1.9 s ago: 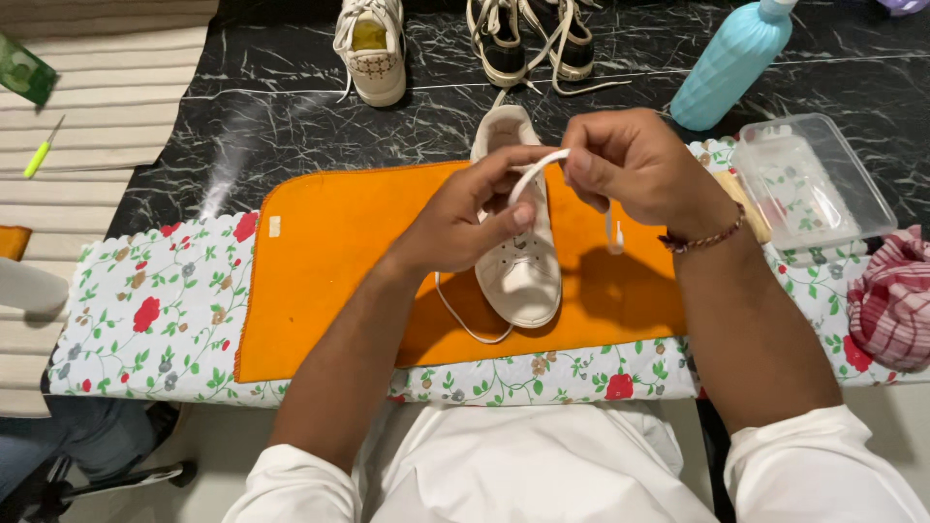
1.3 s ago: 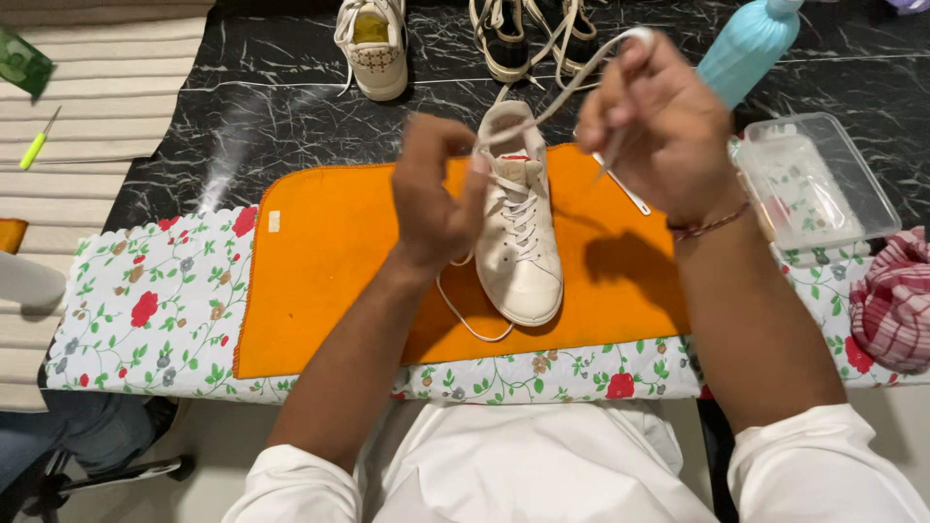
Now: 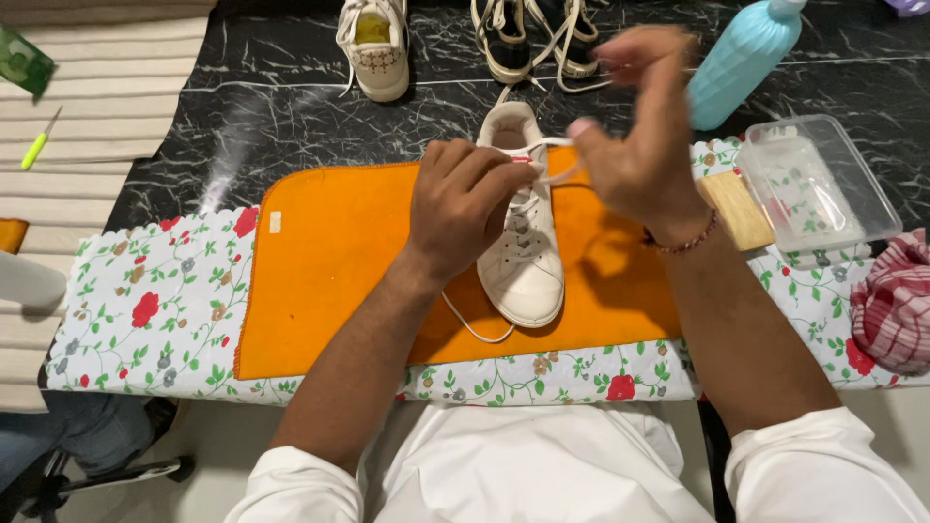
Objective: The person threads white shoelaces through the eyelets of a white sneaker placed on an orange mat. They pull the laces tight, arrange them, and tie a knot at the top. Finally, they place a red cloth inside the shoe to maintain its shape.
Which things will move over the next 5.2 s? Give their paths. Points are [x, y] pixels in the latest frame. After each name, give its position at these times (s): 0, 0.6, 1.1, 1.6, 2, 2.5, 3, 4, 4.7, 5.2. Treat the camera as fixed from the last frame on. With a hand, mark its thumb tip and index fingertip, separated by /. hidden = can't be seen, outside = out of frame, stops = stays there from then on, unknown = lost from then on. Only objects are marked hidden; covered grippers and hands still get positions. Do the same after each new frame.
white shoelace: [541, 160] [526, 181] [526, 185] [522, 177] [523, 177] [523, 175] [523, 174] [517, 168] stops
left hand: [526, 171]/[529, 172] [501, 156]/[508, 144] [497, 177]/[510, 175] [510, 174]/[518, 166] [510, 177]/[517, 168] [518, 173]/[522, 166] [519, 169]/[521, 156] [526, 165]/[516, 145] [519, 159]/[509, 142] [512, 156]/[513, 142]
right hand: [580, 121]/[605, 55] [552, 212]/[559, 204] [552, 247]/[551, 247] [539, 198]/[536, 195] [535, 195]/[549, 195] [530, 193]/[545, 198] [521, 192]/[535, 196] [527, 195]/[520, 187] [510, 201]/[513, 191] [506, 188]/[512, 187]

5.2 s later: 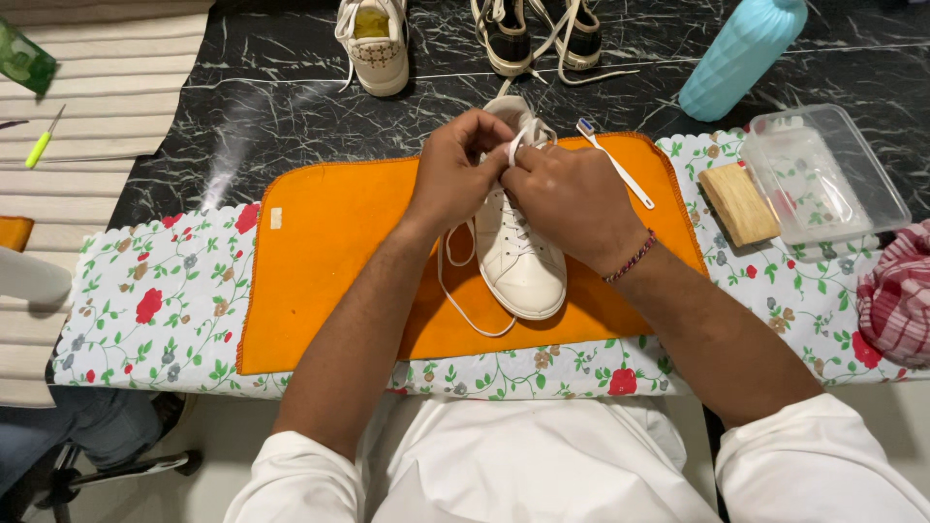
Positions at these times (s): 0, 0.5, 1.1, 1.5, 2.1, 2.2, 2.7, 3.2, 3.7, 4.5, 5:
white shoelace: [513, 157] [506, 160] [510, 158] [511, 158] [499, 187] [499, 188] [494, 192] [498, 190] [528, 155] [501, 176] [504, 175]
left hand: [513, 149]/[515, 136] [491, 144]/[513, 136] [492, 151]/[514, 138] [500, 174]/[517, 127] [492, 163]/[491, 101] [494, 161]/[491, 103] [489, 160]/[484, 105] [495, 158]/[496, 104] [524, 172]/[532, 167] [426, 96]/[438, 120] [516, 155]/[512, 152]
right hand: [508, 182]/[514, 181] [511, 185]/[516, 185] [516, 181]/[521, 186] [519, 189]/[518, 183] [509, 180]/[522, 188] [515, 178]/[533, 184] [509, 193]/[518, 190] [522, 169]/[525, 184] [653, 57]/[656, 71] [631, 39]/[638, 47] [512, 138]/[519, 140]

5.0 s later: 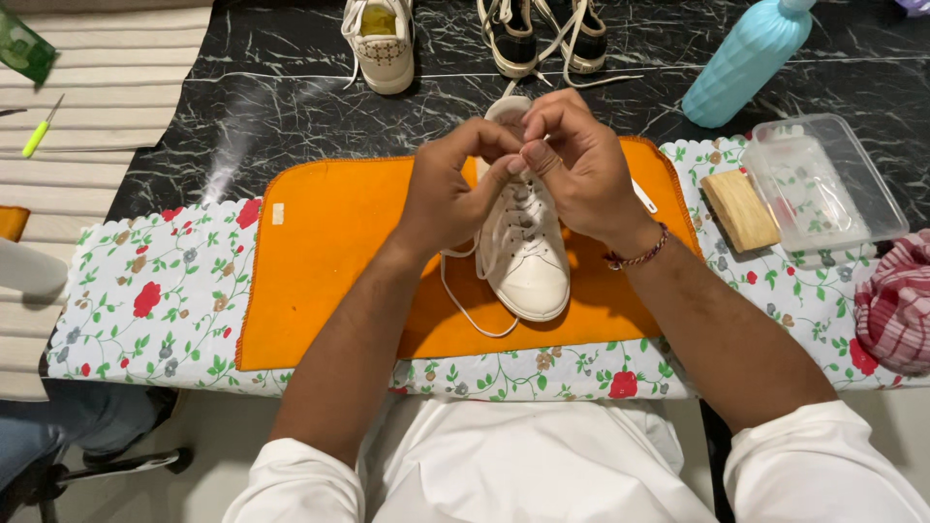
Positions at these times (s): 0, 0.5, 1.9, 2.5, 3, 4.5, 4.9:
white shoelace: [513, 177] [501, 186] [515, 180] [520, 172] [534, 158] [557, 148] [557, 173]
left hand: [525, 158]/[522, 155] [481, 181]/[482, 175] [510, 165]/[503, 166] [501, 138]/[498, 150] [527, 176]/[529, 151] [506, 200]/[523, 194] [544, 268]/[550, 272]
right hand: [522, 141]/[529, 143] [520, 167]/[515, 171] [544, 127]/[537, 141] [509, 182]/[496, 176] [721, 33]/[700, 48] [614, 91]/[617, 69] [608, 111]/[589, 87]

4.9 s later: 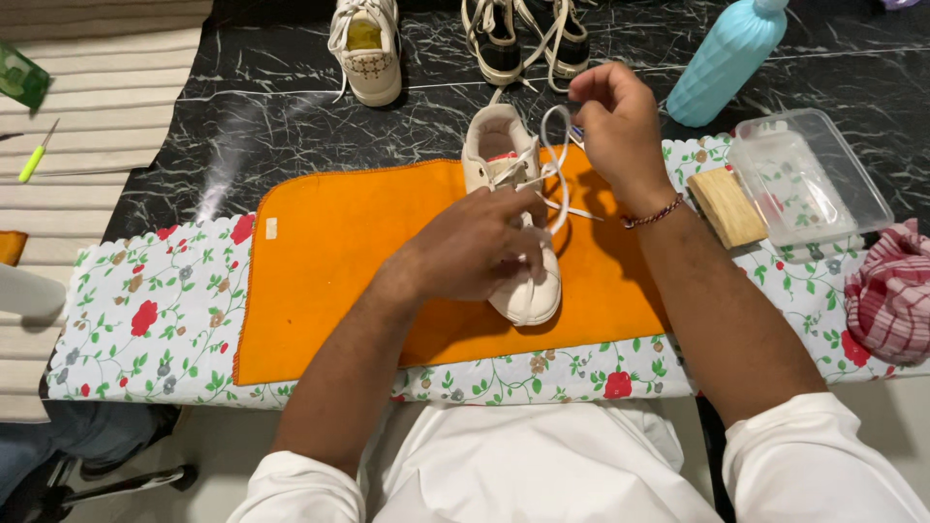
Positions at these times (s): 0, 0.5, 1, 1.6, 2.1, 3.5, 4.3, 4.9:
white shoelace: [543, 177] [487, 161] [508, 177] [497, 186] [500, 194] [509, 198] [507, 194] [515, 182]
left hand: [534, 271]/[540, 276] [433, 156]/[439, 162] [498, 161]/[506, 153] [456, 149]/[454, 153] [488, 194]/[478, 196] [495, 205]/[482, 186] [490, 202]/[487, 198] [493, 198]/[490, 192]
right hand: [591, 115]/[571, 91] [501, 149]/[508, 194] [509, 145]/[516, 163] [520, 206]/[515, 211] [511, 198]/[518, 193] [517, 196]/[515, 209] [518, 194]/[512, 185] [530, 174]/[530, 166]

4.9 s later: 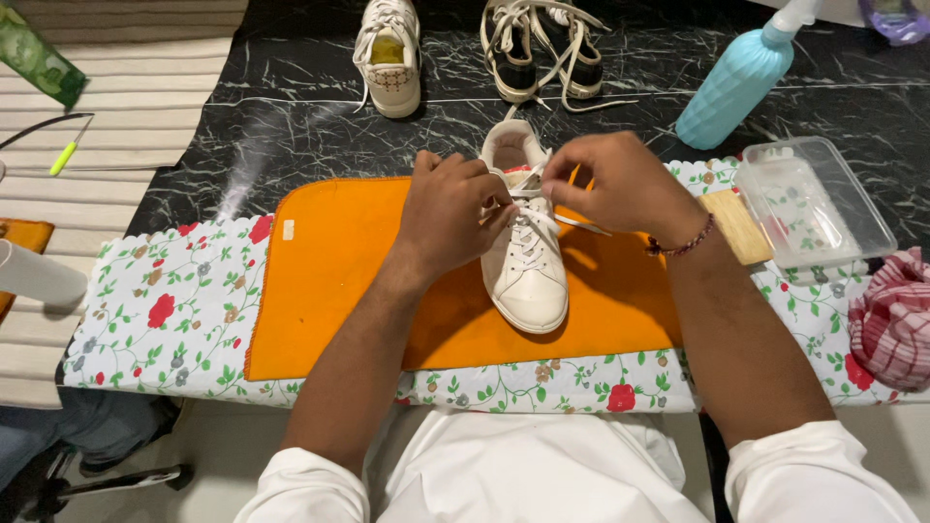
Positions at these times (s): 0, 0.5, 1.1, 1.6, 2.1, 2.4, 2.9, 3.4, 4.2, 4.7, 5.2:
white shoelace: [529, 196] [534, 187] [564, 188] [576, 205] [521, 206] [525, 199] [524, 206] [547, 185] [539, 214] [544, 192] [555, 203]
left hand: [507, 211]/[504, 205] [512, 212]/[497, 208] [517, 200]/[514, 190] [518, 215]/[514, 197] [520, 207]/[516, 203] [524, 215]/[525, 194] [512, 212]/[519, 201] [507, 225]/[510, 216] [501, 187]/[518, 170] [497, 186]/[515, 169] [526, 192]/[512, 177]
right hand: [544, 189]/[544, 181] [564, 159]/[566, 165] [925, 33]/[888, 63] [907, 33]/[868, 68] [526, 218]/[527, 211] [529, 201]/[529, 188] [538, 192]/[515, 192] [678, 61]/[668, 59] [580, 187]/[567, 176] [598, 170]/[608, 172] [595, 220]/[595, 196]

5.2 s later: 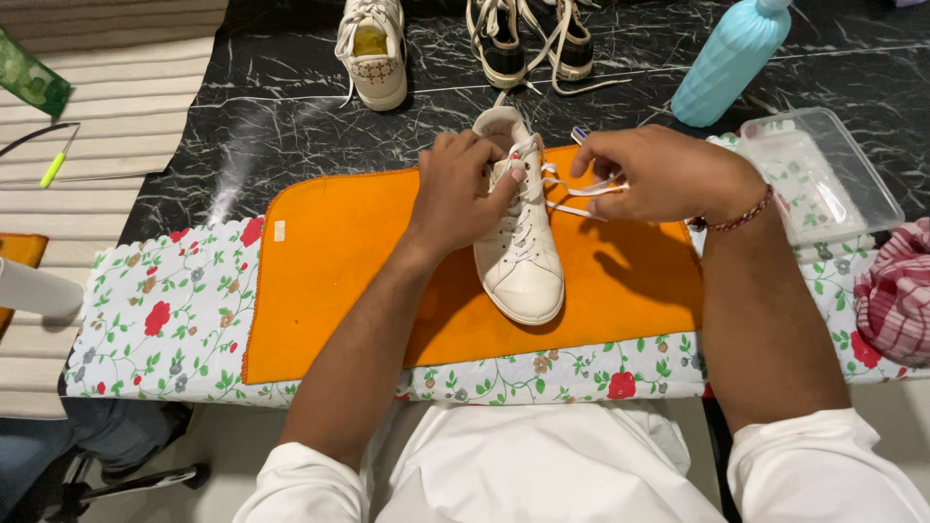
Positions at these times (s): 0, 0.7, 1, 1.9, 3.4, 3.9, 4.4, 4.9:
white shoelace: [546, 189] [522, 185] [523, 182] [506, 169] [496, 178] [503, 183] [473, 181] [467, 168]
left hand: [516, 179]/[502, 164] [498, 169]/[502, 165] [507, 181]/[508, 173] [497, 149]/[503, 151] [501, 157]/[501, 139] [525, 186]/[520, 138] [441, 146]/[458, 155] [387, 115]/[405, 129]
right hand: [588, 204]/[587, 179] [536, 179]/[537, 174] [538, 182]/[541, 178] [512, 176]/[514, 167] [522, 173]/[516, 171] [516, 167]/[541, 176] [531, 148]/[504, 146] [525, 160]/[506, 158]

